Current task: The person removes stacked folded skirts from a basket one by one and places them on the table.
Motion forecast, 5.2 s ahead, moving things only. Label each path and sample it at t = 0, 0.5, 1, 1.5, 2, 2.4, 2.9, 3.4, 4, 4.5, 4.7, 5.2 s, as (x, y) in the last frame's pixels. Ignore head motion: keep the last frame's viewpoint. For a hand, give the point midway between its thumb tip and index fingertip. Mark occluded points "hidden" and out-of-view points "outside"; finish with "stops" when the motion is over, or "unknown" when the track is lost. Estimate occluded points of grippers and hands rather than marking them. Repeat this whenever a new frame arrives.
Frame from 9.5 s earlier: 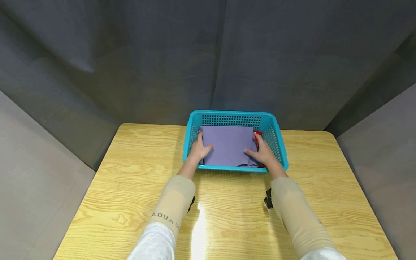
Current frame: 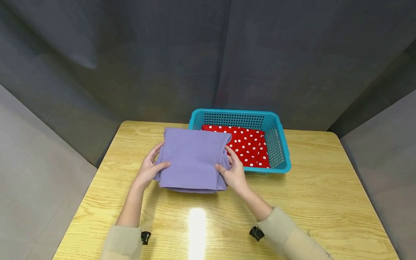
folded purple skirt: (193, 160) (187, 165) (182, 171) (178, 177) (174, 183) (171, 188) (170, 192) (170, 195) stops
left hand: (174, 152) (169, 157) (162, 163) (159, 169) (155, 175) (152, 180) (151, 184) (151, 186) (153, 187) stops
right hand: (226, 154) (221, 160) (214, 167) (211, 173) (208, 180) (205, 185) (203, 190) stops

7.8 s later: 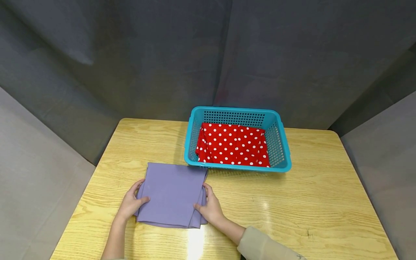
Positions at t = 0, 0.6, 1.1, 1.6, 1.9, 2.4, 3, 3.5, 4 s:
left hand: (155, 187) (154, 184) (159, 178) (170, 172) (177, 166) (186, 157) (196, 147) (203, 140) (208, 138)
right hand: (205, 192) (208, 191) (213, 185) (222, 177) (228, 171) (239, 161) (251, 152) (256, 148) (260, 146)

